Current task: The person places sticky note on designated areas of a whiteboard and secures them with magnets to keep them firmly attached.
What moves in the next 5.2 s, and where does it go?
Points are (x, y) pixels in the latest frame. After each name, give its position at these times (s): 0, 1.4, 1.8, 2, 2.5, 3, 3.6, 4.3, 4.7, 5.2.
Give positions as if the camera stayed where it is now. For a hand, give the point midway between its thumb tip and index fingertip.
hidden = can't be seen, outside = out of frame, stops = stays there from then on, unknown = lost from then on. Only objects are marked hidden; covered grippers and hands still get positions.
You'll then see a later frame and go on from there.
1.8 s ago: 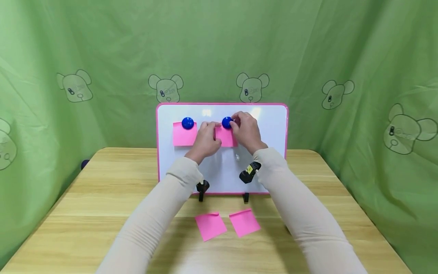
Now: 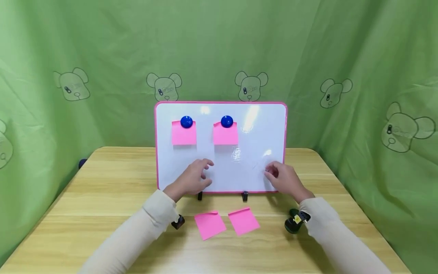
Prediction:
pink sticky note: (210, 225) (210, 225) (210, 224) (210, 224) (210, 224) (207, 223) (206, 222) (212, 208) (214, 201) (222, 193)
round green magnet: (293, 214) (293, 214) (293, 214) (294, 213) (293, 213) (293, 211) (292, 206) (292, 200) (291, 197) (292, 193)
left hand: (224, 173) (218, 216) (217, 217) (217, 217) (213, 218) (214, 211) (214, 210) (217, 202) (218, 198) (226, 190)
right hand: (276, 172) (293, 210) (294, 210) (294, 210) (294, 208) (295, 206) (298, 201) (297, 200) (296, 198) (296, 193)

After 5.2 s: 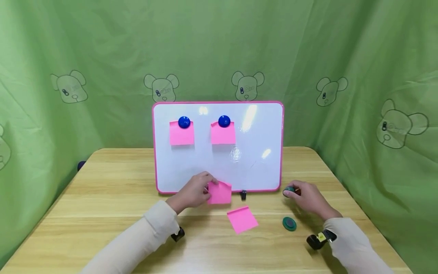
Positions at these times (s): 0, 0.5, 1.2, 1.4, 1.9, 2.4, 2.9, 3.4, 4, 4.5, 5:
pink sticky note: (220, 193) (223, 187) (229, 180) (231, 177) (235, 174) (237, 171) (242, 169) (244, 167) (248, 162) (256, 152) (257, 147)
round green magnet: (289, 191) (288, 187) (287, 181) (287, 179) (286, 175) (284, 170) (283, 165) (282, 161) (280, 157) (280, 152) (278, 147)
left hand: (224, 189) (228, 185) (234, 178) (236, 176) (240, 171) (243, 168) (246, 167) (249, 165) (255, 159) (261, 150) (261, 145)
right hand: (294, 191) (293, 186) (293, 181) (293, 180) (293, 177) (291, 171) (290, 166) (289, 162) (288, 158) (287, 152) (286, 147)

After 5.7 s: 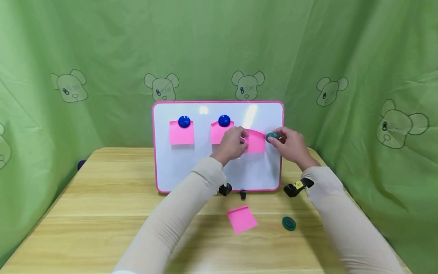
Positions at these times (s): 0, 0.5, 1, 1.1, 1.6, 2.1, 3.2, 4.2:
pink sticky note: (255, 142) (253, 138) (256, 135) stops
round green magnet: (272, 138) (267, 132) (262, 127) (262, 126) (260, 124) (259, 122) stops
right hand: (280, 137) (275, 131) (272, 127) (271, 126) (269, 123) stops

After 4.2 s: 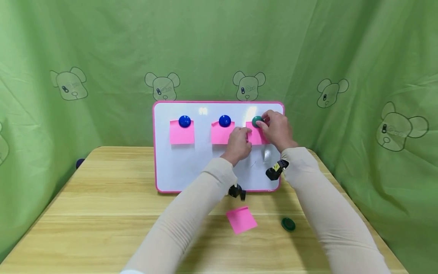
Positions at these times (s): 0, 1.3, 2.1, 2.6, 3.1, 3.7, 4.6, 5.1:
pink sticky note: (242, 220) (242, 220) (242, 220) (242, 220) (243, 220) (244, 219) (235, 196) (228, 192)
round green magnet: (288, 224) (288, 224) (288, 224) (289, 224) (288, 223) (286, 216) (281, 207) (278, 199)
left hand: (261, 137) (255, 164) (251, 208) (252, 217) (248, 215) (243, 210) (241, 194) (234, 190)
right hand: (270, 121) (283, 166) (289, 207) (289, 214) (292, 220) (291, 213) (287, 208) (283, 199)

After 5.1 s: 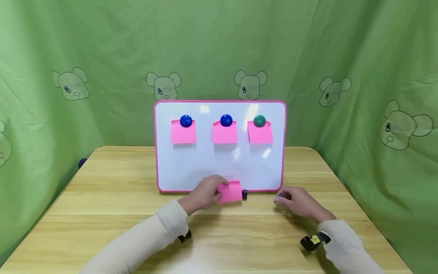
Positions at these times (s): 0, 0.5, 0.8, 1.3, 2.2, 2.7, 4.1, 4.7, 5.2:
pink sticky note: (230, 192) (224, 190) (220, 191) (213, 188) (200, 181) (193, 175) (186, 168) stops
round green magnet: (280, 199) (275, 194) (272, 193) (263, 186) (242, 176) (231, 169) (196, 160) (188, 158) (188, 157)
left hand: (235, 189) (227, 191) (224, 189) (215, 185) (204, 179) (198, 171) (192, 165) stops
right hand: (285, 199) (281, 194) (278, 191) (270, 186) (250, 175) (239, 170) (208, 161) (199, 158) (199, 156)

